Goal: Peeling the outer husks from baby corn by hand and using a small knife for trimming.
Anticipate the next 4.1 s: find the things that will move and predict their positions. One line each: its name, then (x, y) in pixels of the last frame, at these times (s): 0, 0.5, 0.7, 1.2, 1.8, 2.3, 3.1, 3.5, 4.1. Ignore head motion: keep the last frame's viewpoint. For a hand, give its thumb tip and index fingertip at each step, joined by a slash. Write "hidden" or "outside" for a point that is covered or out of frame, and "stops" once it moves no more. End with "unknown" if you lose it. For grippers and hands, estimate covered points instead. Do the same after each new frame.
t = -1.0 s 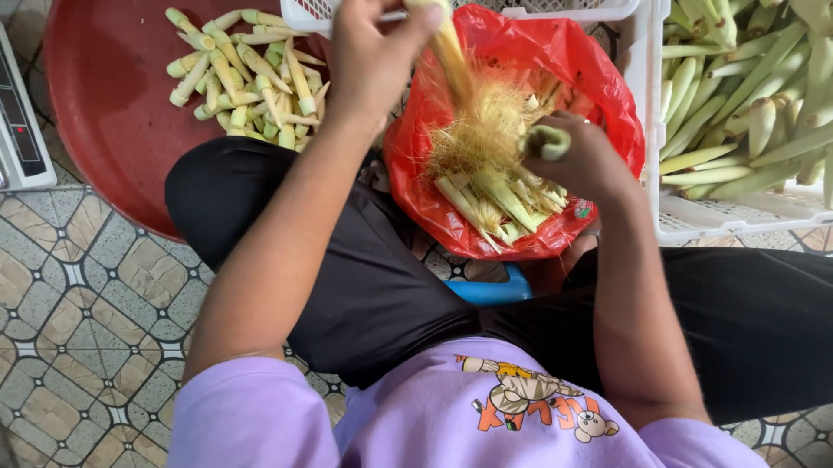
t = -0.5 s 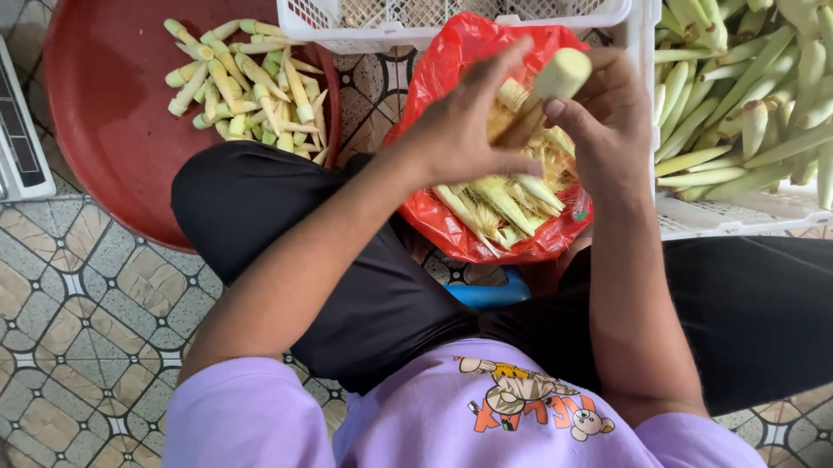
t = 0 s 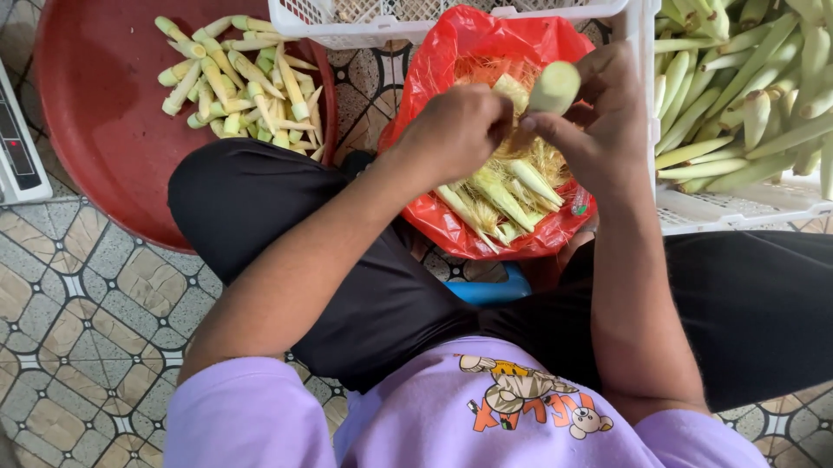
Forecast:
peeled baby corn cob: (540, 107) (542, 104) (545, 102) (557, 112) (563, 94) (632, 63) (563, 108) (462, 81) hidden
left hand: (499, 123)/(497, 134) (512, 189)/(506, 49) (515, 158)/(513, 139) (452, 80)/(461, 97) (523, 178)/(513, 163) (513, 190)/(486, 150) (506, 138)/(495, 82) (449, 58)/(452, 56) unknown
right hand: (517, 118)/(574, 84) (519, 109)/(577, 94) (515, 104)/(585, 97) (550, 99)/(584, 82) (560, 93)/(574, 42) (645, 50)/(657, 18) (561, 97)/(562, 65) (472, 133)/(485, 145) (455, 120)/(461, 161)

